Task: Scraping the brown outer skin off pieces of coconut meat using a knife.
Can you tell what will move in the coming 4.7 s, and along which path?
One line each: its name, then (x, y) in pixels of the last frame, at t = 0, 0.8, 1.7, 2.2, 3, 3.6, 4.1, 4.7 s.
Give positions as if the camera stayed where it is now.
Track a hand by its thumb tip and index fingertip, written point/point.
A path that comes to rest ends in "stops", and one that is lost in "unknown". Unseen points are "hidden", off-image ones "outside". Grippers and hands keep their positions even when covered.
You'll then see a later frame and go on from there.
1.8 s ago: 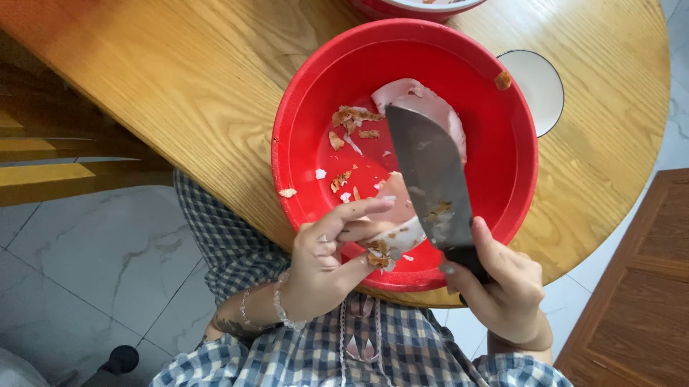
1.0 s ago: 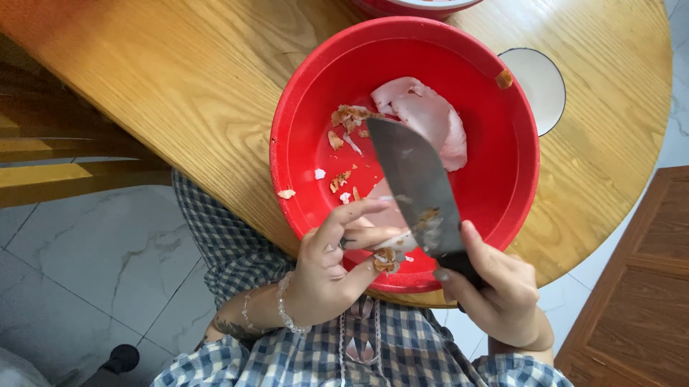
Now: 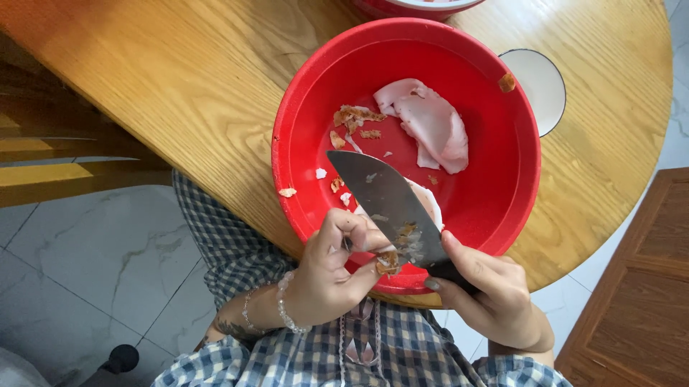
large kitchen knife with black handle: (405, 220) (556, 165) (631, 263) outside (557, 281) (205, 313) (459, 140) (490, 158)
curved white coconut piece with brown skin flecks: (422, 210) (407, 224) (413, 230) (411, 230) (415, 228) (413, 230) (414, 241) (440, 259)
left hand: (380, 260)/(362, 244) (397, 267)/(377, 259) (406, 263)/(388, 242) (404, 262)/(384, 242) (414, 279)/(385, 238) (413, 268)/(387, 234) (400, 263)/(374, 230) (412, 267)/(414, 230)
right hand: (434, 282)/(446, 235) (462, 255)/(500, 232) outside/(577, 363) outside outside/(498, 312) outside/(349, 346) (446, 241)/(461, 137) (478, 250)/(459, 189)

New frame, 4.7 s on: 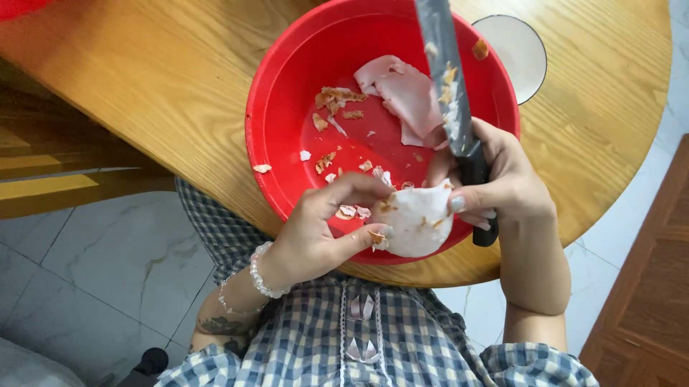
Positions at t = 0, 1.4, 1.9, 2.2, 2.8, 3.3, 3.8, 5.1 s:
large kitchen knife with black handle: (455, 111) (451, 96) (456, 102) (456, 101) (449, 100) (444, 101) (460, 93) (375, 231)
curved white coconut piece with brown skin flecks: (416, 220) (407, 219) (410, 223) (409, 223) (406, 223) (405, 225) (394, 207) (347, 192)
left hand: (388, 230)/(389, 194) (390, 208)/(389, 188) (336, 176)/(358, 194) (340, 189)/(343, 199) (352, 174)/(366, 150) (356, 188)/(372, 160) (379, 228)/(366, 217) (329, 237)/(316, 229)
right hand: (452, 206)/(431, 149) (446, 210)/(430, 149) (447, 213)/(441, 154) (447, 214)/(440, 155) (442, 214)/(434, 152) (441, 217)/(433, 158) (432, 187)/(437, 130) (415, 261)/(406, 216)

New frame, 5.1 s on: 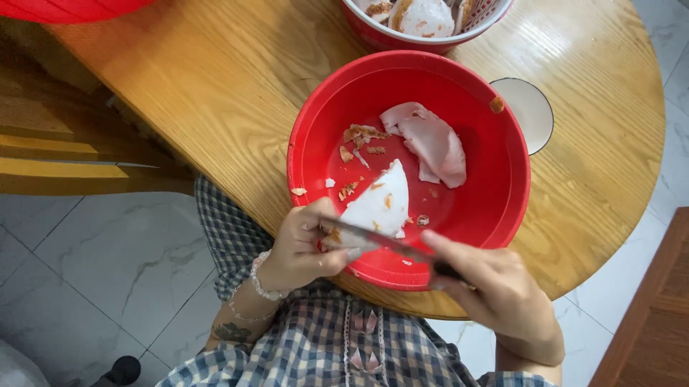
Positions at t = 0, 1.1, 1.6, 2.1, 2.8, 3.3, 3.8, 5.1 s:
large kitchen knife with black handle: (398, 248) (418, 206) (430, 212) (430, 177) (431, 174) (399, 229) (423, 177) (392, 211)
curved white coconut piece with brown skin flecks: (376, 210) (368, 225) (364, 220) (373, 217) (378, 220) (369, 208) (370, 214) (352, 222)
left hand: (355, 251)/(345, 242) (356, 262)/(340, 250) (346, 255)/(324, 245) (359, 261)/(332, 256) (360, 264)/(339, 267) (364, 249)/(336, 246) (356, 257)/(324, 249) (348, 249)/(319, 244)
right hand: (434, 279)/(431, 237) (445, 252)/(438, 204) (451, 266)/(443, 219) (451, 229)/(454, 180) (452, 225)/(454, 178) (429, 275)/(427, 228) (445, 231)/(450, 185) (415, 263)/(425, 209)

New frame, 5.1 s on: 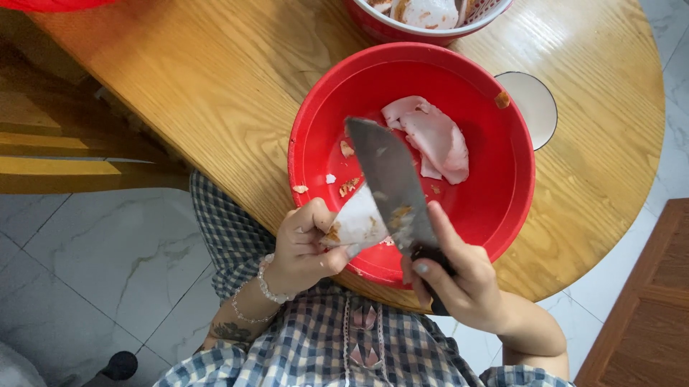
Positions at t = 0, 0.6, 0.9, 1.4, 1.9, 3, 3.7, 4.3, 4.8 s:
large kitchen knife with black handle: (401, 210) (399, 206) (394, 210) (385, 220) (410, 204) (386, 220) (429, 197) (403, 213) (404, 209)
curved white coconut piece with brown skin flecks: (358, 220) (359, 223) (355, 224) (352, 224) (366, 217) (354, 227) (373, 211) (364, 219) (365, 218)
left hand: (354, 247)/(324, 243) (356, 250)/(328, 244) (351, 249)/(320, 241) (357, 250)/(330, 243) (357, 248)/(326, 243) (359, 253)/(332, 245) (366, 258)/(333, 252) (368, 254)/(336, 256) (368, 254)/(339, 260)
right hand: (424, 262)/(435, 207) (423, 261)/(429, 207) (419, 263)/(422, 208) (416, 270)/(414, 214) (435, 262)/(443, 201) (416, 270)/(412, 213) (452, 255)/(458, 190) (440, 266)/(433, 206) (437, 262)/(434, 204)

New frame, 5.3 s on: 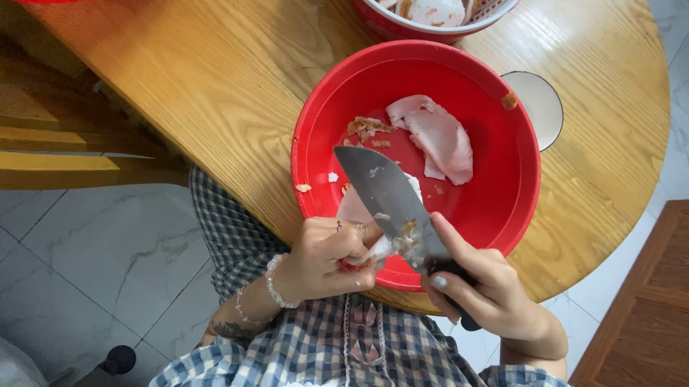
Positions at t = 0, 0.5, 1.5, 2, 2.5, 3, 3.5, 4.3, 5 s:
large kitchen knife with black handle: (403, 224) (401, 238) (505, 176) (487, 160) (412, 197) (397, 211) (403, 201) (390, 208) (427, 184)
curved white coconut piece with brown skin flecks: (364, 220) (379, 199) (374, 207) (374, 202) (372, 214) (367, 223) (372, 223) (366, 226) (384, 217)
left hand: (376, 253)/(346, 264) (377, 255)/(347, 254) (367, 252)/(338, 257) (369, 248)/(336, 251) (375, 240)/(364, 221) (368, 242)/(372, 218) (364, 241)/(372, 216) (375, 246)/(378, 225) (380, 245)/(385, 220)
right hand: (439, 274)/(432, 217) (443, 277)/(436, 264) (510, 240)/(523, 176) (476, 234)/(481, 176) (445, 262)/(445, 199) (435, 271)/(431, 210) (437, 265)/(436, 204) (429, 269)/(423, 210) (444, 256)/(462, 193)

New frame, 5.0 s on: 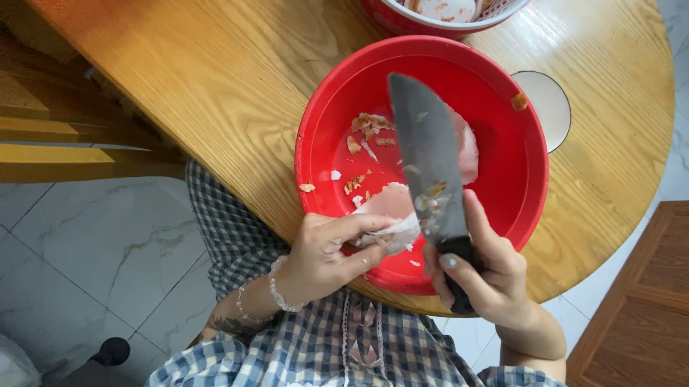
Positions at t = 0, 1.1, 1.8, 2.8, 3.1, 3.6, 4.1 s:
large kitchen knife with black handle: (435, 185) (435, 182) (482, 171) (426, 192) (407, 204) (420, 193) (405, 205)
curved white coconut piece with brown skin flecks: (390, 218) (402, 248) (420, 263) (388, 220) (377, 221) (384, 219) (378, 228)
left hand: (385, 247)/(390, 221) (398, 265)/(406, 253) (401, 262)/(423, 237) (395, 248)/(396, 207) (400, 245)/(390, 243) (397, 249)/(397, 214) (402, 256)/(398, 244)
right hand: (450, 259)/(471, 196) (430, 278)/(469, 184) (457, 276)/(508, 168) (444, 263)/(462, 201) (435, 271)/(446, 210) (440, 262)/(458, 202) (437, 272)/(443, 211)

